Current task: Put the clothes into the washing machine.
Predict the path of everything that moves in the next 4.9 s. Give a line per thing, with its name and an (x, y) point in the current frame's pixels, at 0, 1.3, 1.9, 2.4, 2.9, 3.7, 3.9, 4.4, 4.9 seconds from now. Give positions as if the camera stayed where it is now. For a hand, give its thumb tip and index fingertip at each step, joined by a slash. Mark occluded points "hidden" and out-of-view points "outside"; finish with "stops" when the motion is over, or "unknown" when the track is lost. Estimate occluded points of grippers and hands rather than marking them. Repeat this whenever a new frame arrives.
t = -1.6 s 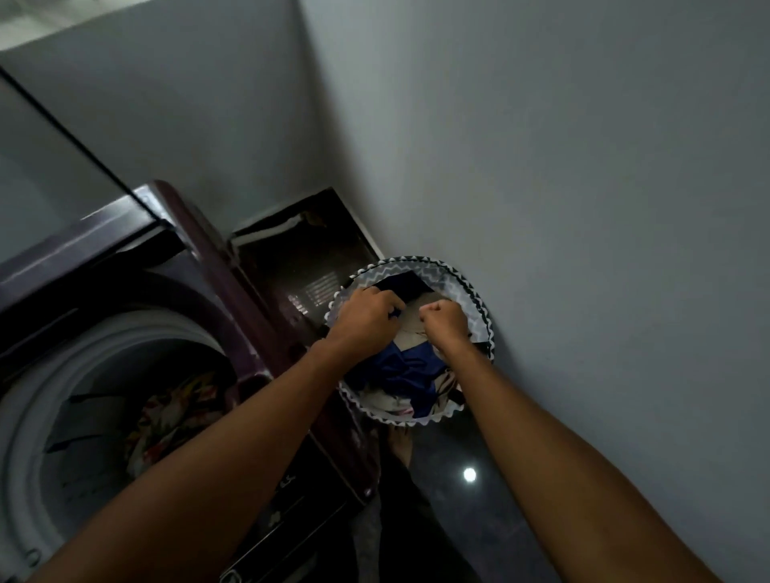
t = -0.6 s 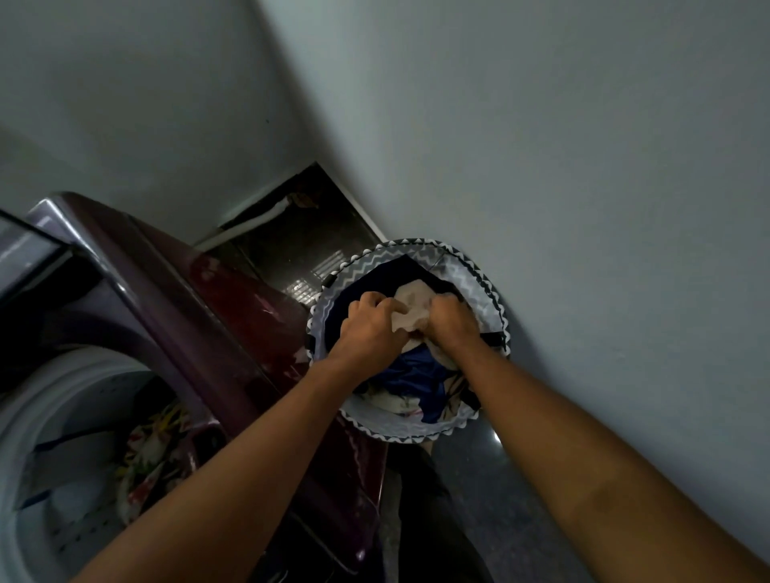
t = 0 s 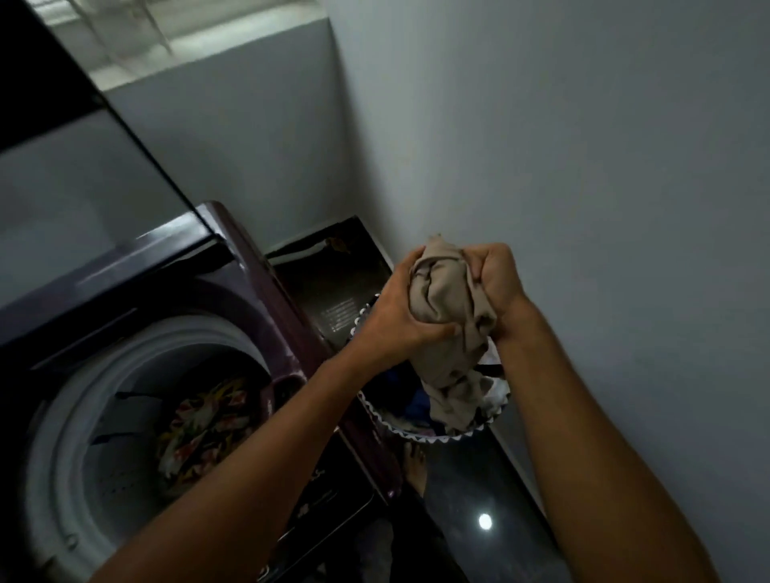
beige garment: (450, 325) (307, 341) (294, 330) (281, 310) (203, 446) (173, 446) stops
dark blue cloth: (407, 399) (407, 399) (407, 399) (407, 399) (407, 399) (407, 399) (407, 399) (407, 399) (416, 355)
left hand: (456, 332)/(424, 253) (167, 423)/(164, 395) (284, 390)/(264, 325) (181, 398)/(128, 342) (106, 456)/(105, 428) (203, 367)/(208, 336) (269, 335)/(282, 310) (390, 325)/(398, 309) (400, 329)/(404, 312)
right hand: (446, 263)/(449, 271) (200, 394)/(197, 376) (271, 353)/(301, 327) (158, 373)/(161, 358) (93, 463)/(135, 435) (257, 332)/(253, 322) (354, 323)/(351, 319) (413, 346)/(422, 339) (414, 348)/(428, 353)

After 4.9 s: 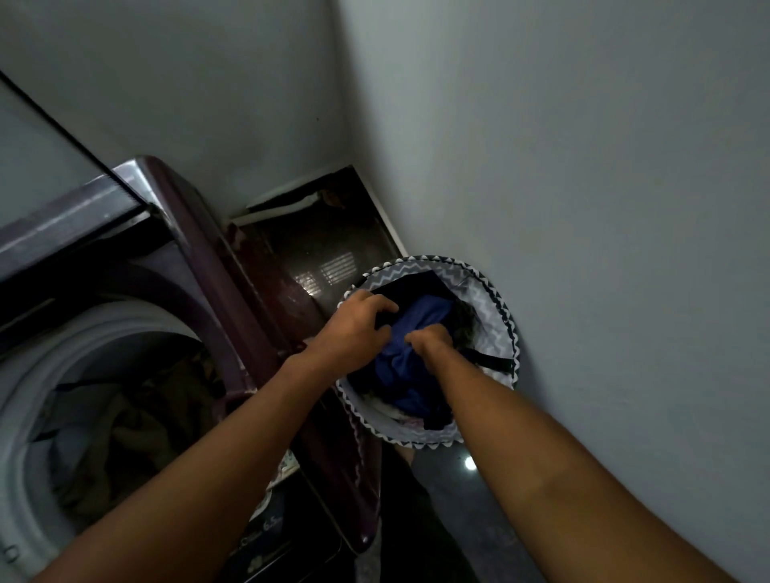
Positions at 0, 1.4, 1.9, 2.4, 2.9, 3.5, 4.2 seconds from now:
dark blue cloth: (407, 351) outside (117, 434) (152, 495) (229, 400) (240, 393) outside
left hand: (387, 326)/(394, 304) outside (42, 495)/(25, 449) (173, 428)/(145, 362) (312, 464)/(314, 333) (314, 396)/(285, 303) outside
right hand: (405, 336)/(422, 339) outside (45, 423)/(66, 421) (178, 317)/(168, 306) (352, 380)/(328, 331) (331, 340)/(329, 339) (3, 390)/outside

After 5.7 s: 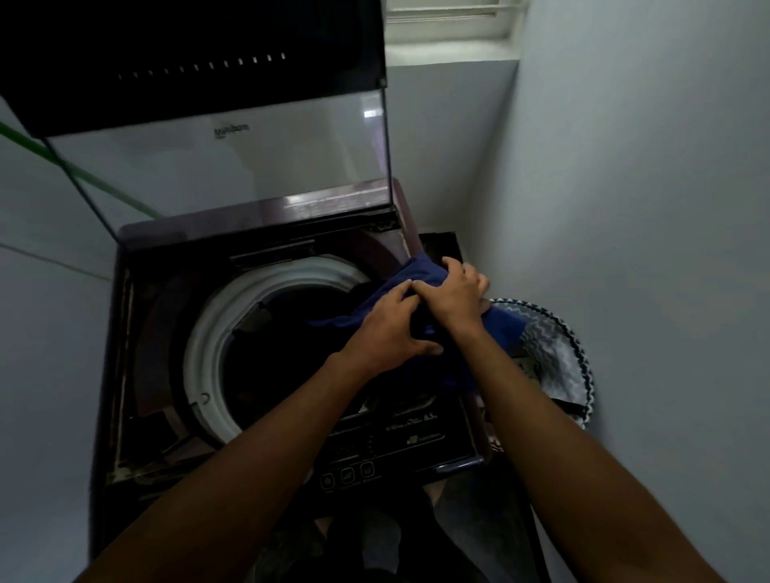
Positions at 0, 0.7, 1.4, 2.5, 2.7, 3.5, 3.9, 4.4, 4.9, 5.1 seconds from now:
dark blue cloth: (421, 315) (428, 313) (375, 286) (414, 295) (405, 286) (306, 357) stops
left hand: (440, 350)/(421, 291) (459, 348)/(430, 275) (318, 325)/(291, 274) (356, 325)/(364, 282) (382, 325)/(391, 283) (301, 339)/(283, 293) (303, 315)/(305, 288) (432, 302)/(447, 281) (520, 367)/(515, 355) (506, 371)/(490, 351)
right hand: (413, 281)/(441, 262) (438, 276)/(444, 306) (288, 291)/(306, 290) (383, 307)/(399, 272) (401, 293)/(432, 263) (301, 313)/(303, 305) (313, 293)/(319, 296) (460, 285)/(459, 286) (518, 351)/(514, 356) (506, 368)/(505, 373)

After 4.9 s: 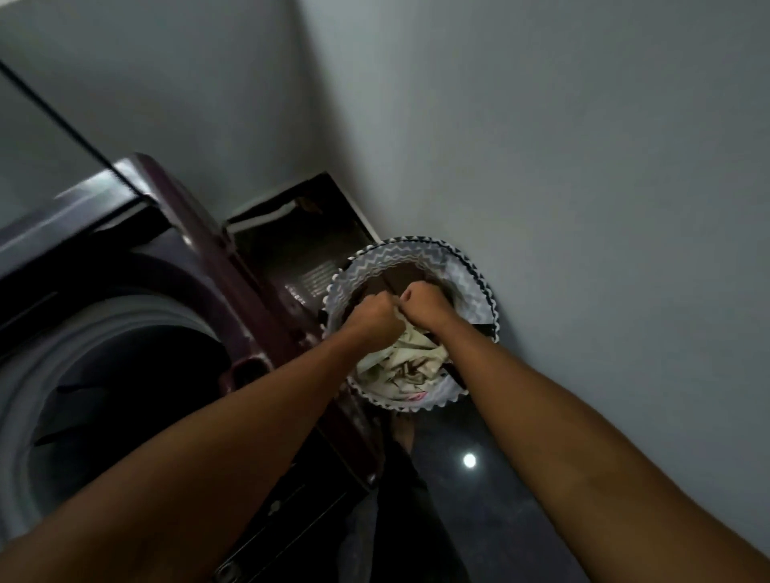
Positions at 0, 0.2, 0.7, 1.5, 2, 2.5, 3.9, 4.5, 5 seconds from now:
cream leaf-patterned sheet: (403, 361) (403, 361) (404, 332) (432, 338) (443, 330) (426, 318) (415, 340) (293, 371) (166, 404)
left hand: (401, 328)/(398, 310) (399, 328)/(378, 310) (404, 329)/(388, 321) (420, 349)/(399, 301) (442, 336)/(393, 280) (435, 312)/(379, 254) (377, 227)/(381, 233) unknown
right hand: (401, 302)/(400, 309) (403, 319)/(404, 325) (393, 321)/(397, 309) (430, 298)/(433, 302) (433, 276)/(442, 281) (429, 235)/(424, 239) (452, 268)/(451, 266) unknown

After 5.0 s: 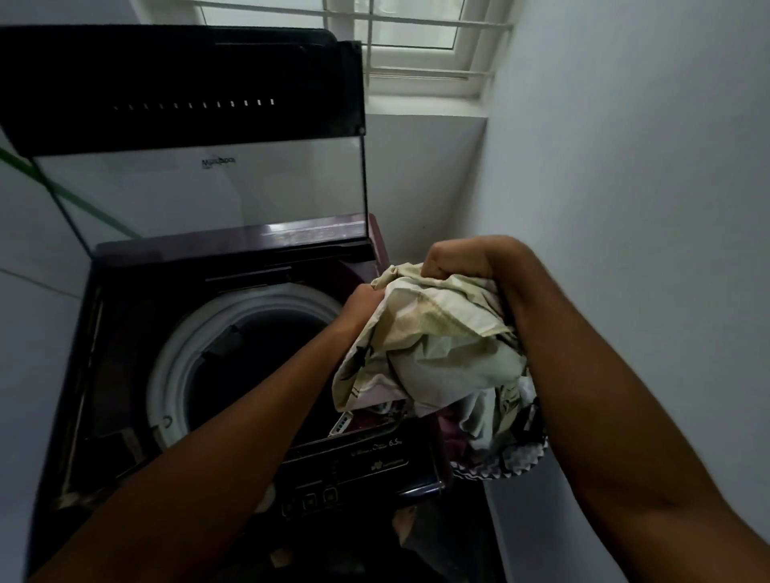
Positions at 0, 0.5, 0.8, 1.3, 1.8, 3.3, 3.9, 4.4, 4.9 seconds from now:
cream leaf-patterned sheet: (431, 343) (348, 344) (350, 368) (381, 365) (421, 364) (353, 336) (378, 364) (386, 373) (408, 370)
left hand: (376, 289)/(376, 295) (304, 295)/(307, 298) (336, 373)/(312, 318) (386, 347)/(384, 316) (433, 407)/(433, 328) (331, 326)/(317, 293) (289, 395)/(296, 359) (362, 363)/(366, 336) (418, 394)/(421, 330)
right hand: (434, 288)/(438, 289) (331, 308)/(349, 315) (346, 317)/(344, 324) (416, 309)/(407, 298) (432, 400)/(423, 362) (341, 302)/(342, 301) (288, 379)/(301, 359) (365, 324)/(375, 290) (401, 355)/(431, 350)

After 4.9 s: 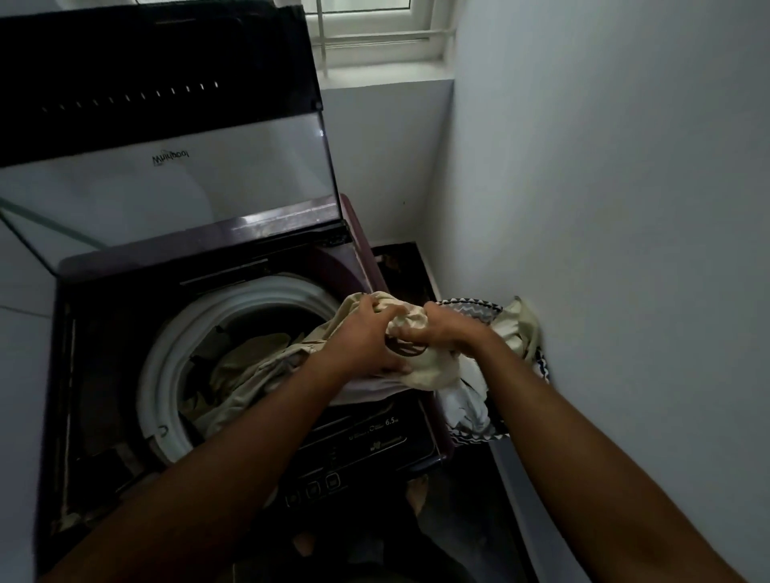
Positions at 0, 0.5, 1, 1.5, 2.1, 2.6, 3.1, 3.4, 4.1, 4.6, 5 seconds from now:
cream leaf-patterned sheet: (397, 349) (366, 347) (299, 348) (335, 347) (343, 350) (376, 336) (386, 338) (381, 340) (319, 335) (341, 335) (341, 342)
left hand: (410, 370)/(406, 307) (368, 332)/(343, 312) (261, 328)/(242, 320) (260, 396)/(265, 384) (313, 331)/(312, 300) (415, 372)/(420, 309) (415, 355)/(408, 299) (385, 327)/(390, 292) (226, 335)/(214, 298) (249, 374)/(245, 348) (298, 331)/(294, 303)
right hand: (389, 334)/(419, 325) (357, 308)/(374, 312) (246, 316)/(254, 320) (263, 401)/(273, 392) (310, 327)/(307, 314) (427, 351)/(418, 322) (425, 331)/(429, 330) (389, 312)/(395, 315) (238, 324)/(237, 315) (248, 369)/(251, 359) (298, 315)/(306, 288)

